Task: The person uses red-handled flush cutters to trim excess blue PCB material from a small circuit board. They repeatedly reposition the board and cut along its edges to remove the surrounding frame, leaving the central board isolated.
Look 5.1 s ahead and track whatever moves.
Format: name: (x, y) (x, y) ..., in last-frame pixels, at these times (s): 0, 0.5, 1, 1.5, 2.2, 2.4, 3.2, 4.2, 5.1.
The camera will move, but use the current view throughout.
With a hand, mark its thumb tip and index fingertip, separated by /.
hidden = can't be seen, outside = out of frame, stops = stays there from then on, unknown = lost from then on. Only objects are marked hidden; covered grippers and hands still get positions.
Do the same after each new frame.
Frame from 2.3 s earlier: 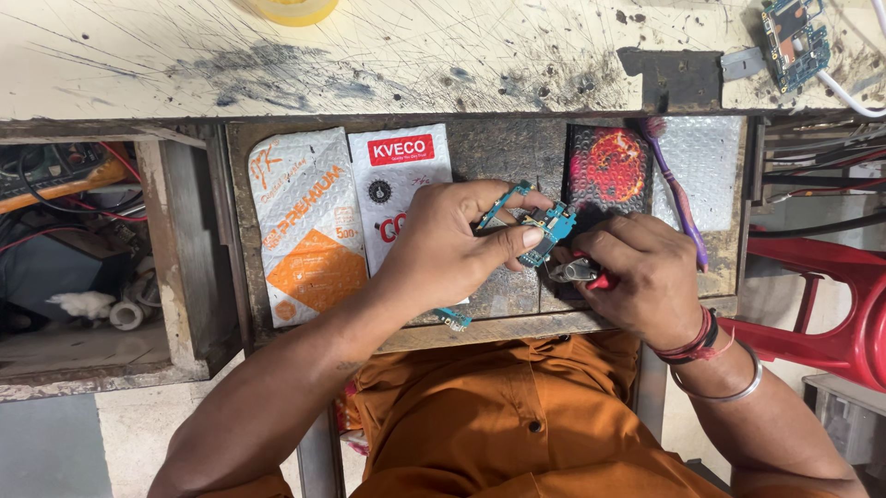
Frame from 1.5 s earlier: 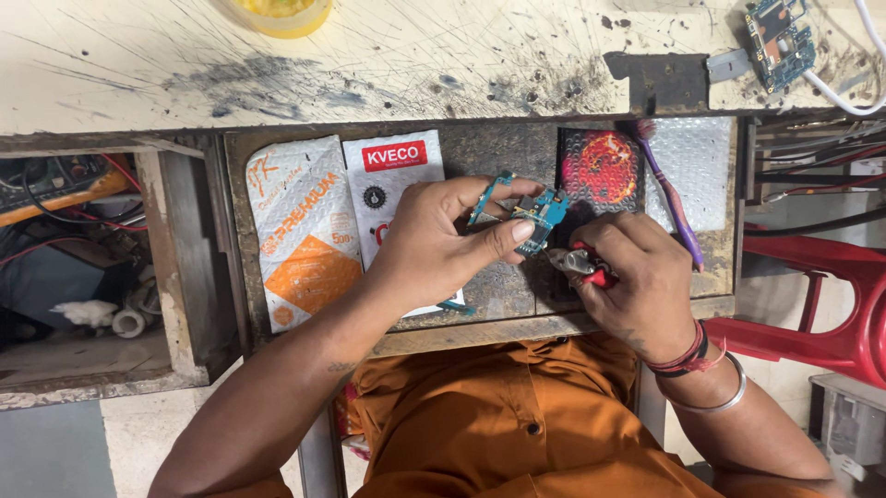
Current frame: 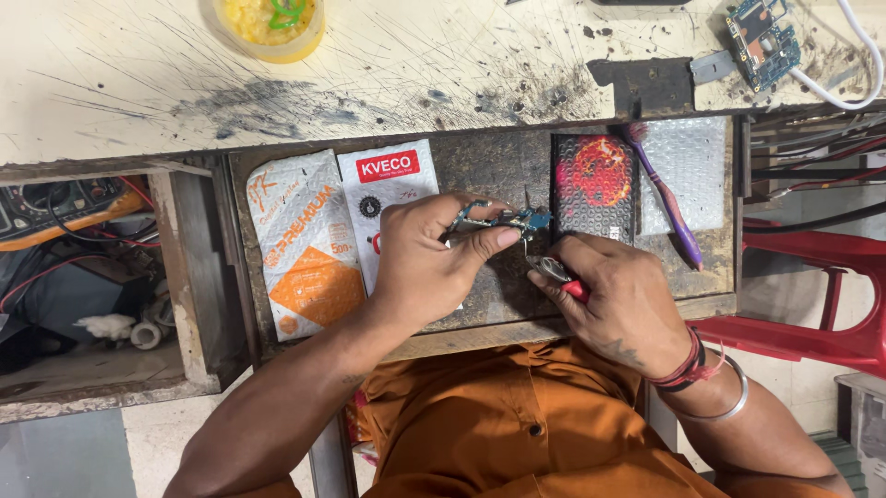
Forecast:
blue circuit board with thin frame: (507, 221) (448, 189) (469, 164) (470, 178) (461, 192) (462, 192) (459, 188) (465, 183) (475, 189)
red-handled flush cutters: (559, 275) (553, 341) (607, 273) (567, 288) (578, 215) (577, 218) (598, 225) (575, 194) (553, 189)
left hand: (513, 231)/(497, 216) (454, 176)/(442, 165) (473, 178)/(475, 152) (478, 191)/(469, 170) (478, 192)/(469, 183) (479, 192)/(470, 183) (478, 191)/(456, 185) (483, 189)/(457, 180) (492, 196)/(462, 191)
right hand: (537, 279)/(561, 266) (528, 337)/(528, 315) (587, 278)/(577, 278) (541, 303)/(544, 277) (564, 216)/(572, 179) (571, 224)/(564, 177) (569, 228)/(562, 209) (571, 214)/(592, 150) (548, 206)/(571, 146)

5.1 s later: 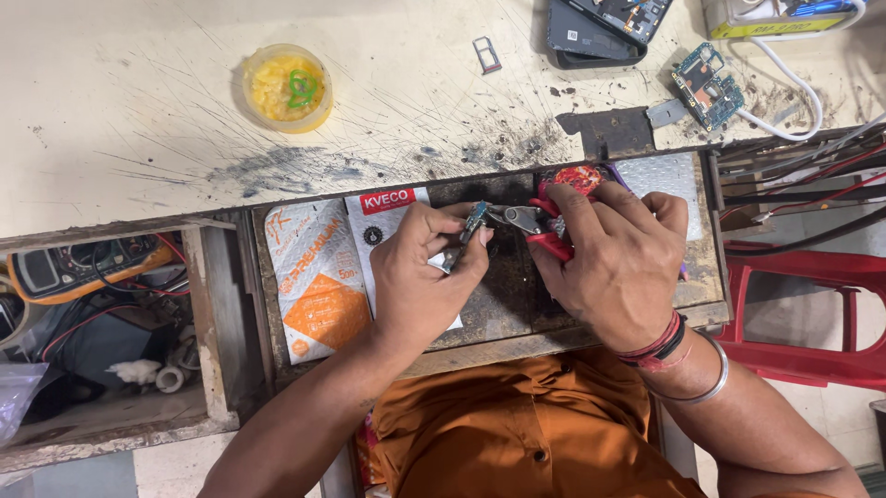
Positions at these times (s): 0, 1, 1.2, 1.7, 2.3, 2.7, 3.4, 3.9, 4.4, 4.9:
blue circuit board with thin frame: (469, 228) (472, 238) (472, 239) (472, 242) (472, 241) (477, 230) (494, 231) (502, 247) (505, 252) (503, 254)
red-handled flush cutters: (540, 224) (540, 225) (540, 227) (538, 232) (545, 243) (561, 237) (574, 240) (568, 230) (567, 237) (563, 242)
left hand: (485, 233)/(458, 230) (489, 241)/(460, 239) (490, 242)/(461, 240) (489, 241)/(464, 243) (492, 245)/(470, 237) (490, 240)/(476, 227) (498, 245)/(488, 220) (505, 262)/(505, 227) (507, 266)/(512, 233) (507, 268)/(511, 233)
right hand: (538, 239)/(552, 185) (537, 232)/(552, 197) (538, 230)/(552, 198) (542, 229)/(552, 206) (534, 223)/(551, 219) (552, 231)/(561, 204) (600, 241)/(572, 188) (595, 231)/(568, 183) (605, 235)/(562, 185) (601, 237)/(562, 192)

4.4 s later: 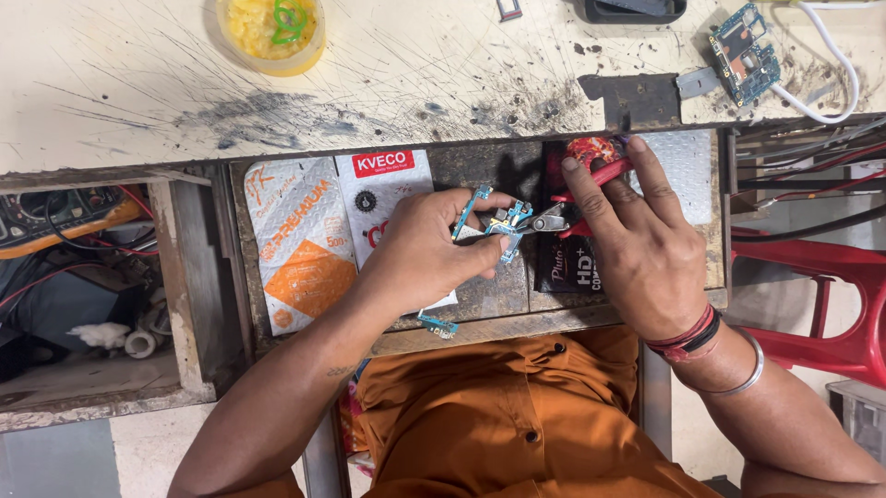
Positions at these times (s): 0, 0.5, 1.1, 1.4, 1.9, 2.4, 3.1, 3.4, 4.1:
blue circuit board with thin frame: (504, 227) (502, 229) (503, 233) (506, 237) (529, 214) (499, 230) (500, 246) (499, 256) (480, 243)
red-handled flush cutters: (570, 214) (566, 220) (564, 235) (565, 245) (581, 245) (541, 266) (541, 293) (544, 299) (636, 281)
left hand: (506, 242)/(512, 207) (505, 245)/(511, 207) (503, 246)/(509, 208) (503, 248)/(509, 207) (521, 261)/(520, 175) (532, 264)/(496, 167) (520, 282)/(516, 182) (517, 299)/(520, 206) (489, 301)/(508, 184)
right hand: (610, 215)/(571, 159) (606, 217)/(570, 165) (578, 254)/(576, 204) (573, 255)/(576, 212) (567, 249)/(589, 239) (530, 274)/(548, 263) (537, 304)/(548, 288) (545, 312)/(550, 293) (615, 298)/(615, 286)

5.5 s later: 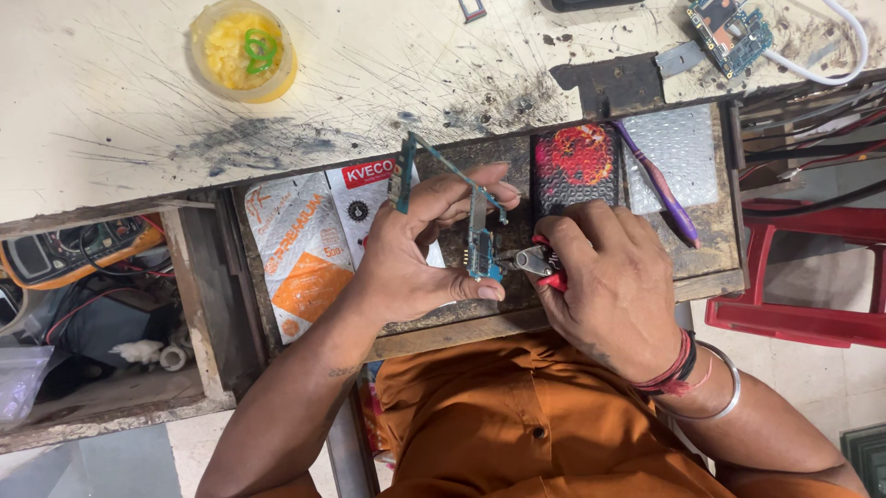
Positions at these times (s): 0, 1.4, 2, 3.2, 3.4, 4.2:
blue circuit board with thin frame: (479, 238) (496, 251) (499, 257) (507, 242) (506, 239) (500, 272)
red-handled flush cutters: (545, 264) (560, 272) (571, 271) (565, 266) (561, 266) (563, 292)
left hand: (501, 300)/(494, 170) (510, 298)/(518, 204) (513, 304)/(523, 213) (531, 301)/(511, 169) (528, 294)/(512, 183) (518, 306)/(516, 227)
right hand: (543, 274)/(544, 230) (557, 278)/(561, 251) (568, 280)/(574, 253) (537, 264)/(554, 262) (531, 269)/(551, 266) (528, 299)/(550, 302)

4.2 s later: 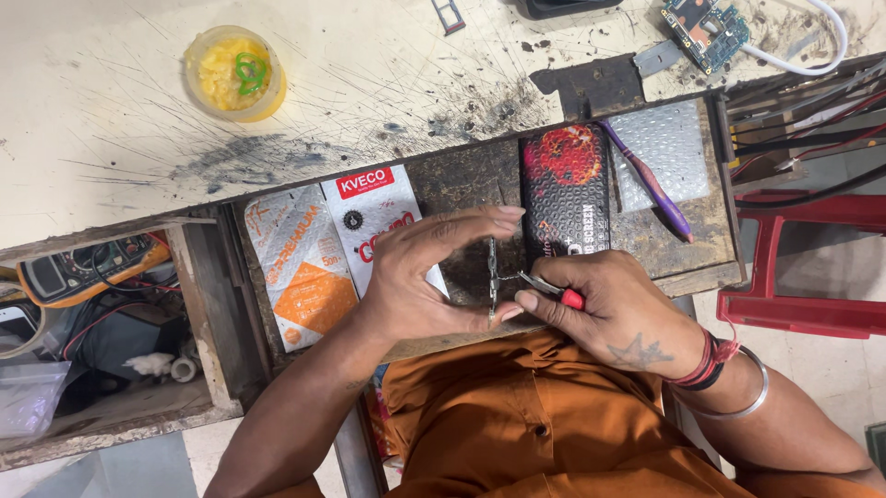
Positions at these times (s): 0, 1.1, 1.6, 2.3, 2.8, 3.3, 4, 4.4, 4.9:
blue circuit board with thin frame: (493, 274) (492, 278) (486, 272) (416, 225) (434, 223) (433, 224) (416, 229) (422, 222) (429, 200)
red-handled flush cutters: (558, 292) (558, 298) (570, 294) (650, 267) (615, 246) (626, 237) (589, 192) (580, 206) (580, 206)
left hand: (513, 307)/(506, 230) (506, 318)/(504, 237) (502, 322)/(502, 241) (383, 273)/(442, 174) (404, 280)/(460, 177) (406, 284)/(457, 178) (374, 292)/(446, 187) (385, 280)/(454, 173) (394, 256)/(459, 152)
right hand: (523, 300)/(547, 303) (525, 306)/(559, 308) (538, 303)/(575, 305) (608, 274)/(630, 281) (589, 258)/(590, 236) (599, 248)/(619, 231) (517, 253)/(522, 230) (519, 244)/(524, 227) outside

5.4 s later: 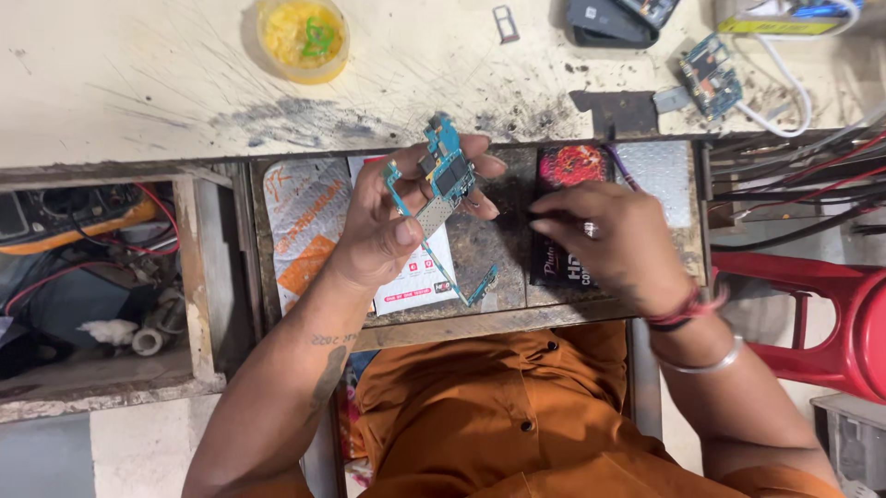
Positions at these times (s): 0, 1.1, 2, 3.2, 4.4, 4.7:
blue circuit board with thin frame: (444, 187) (461, 188) (469, 186) (474, 200) stops
red-handled flush cutters: (584, 231) (584, 231) (568, 216) (542, 240) (569, 226) (565, 215)
left hand: (412, 232)/(473, 144) (427, 235)/(480, 151) (447, 247)/(489, 147) (483, 274)/(488, 159) (472, 269)/(487, 159) (472, 269)/(485, 152)
right hand: (551, 235)/(553, 213) outside (563, 235)/(579, 186) (527, 260)/(540, 203) (568, 241)/(570, 205) (546, 241)/(573, 188)

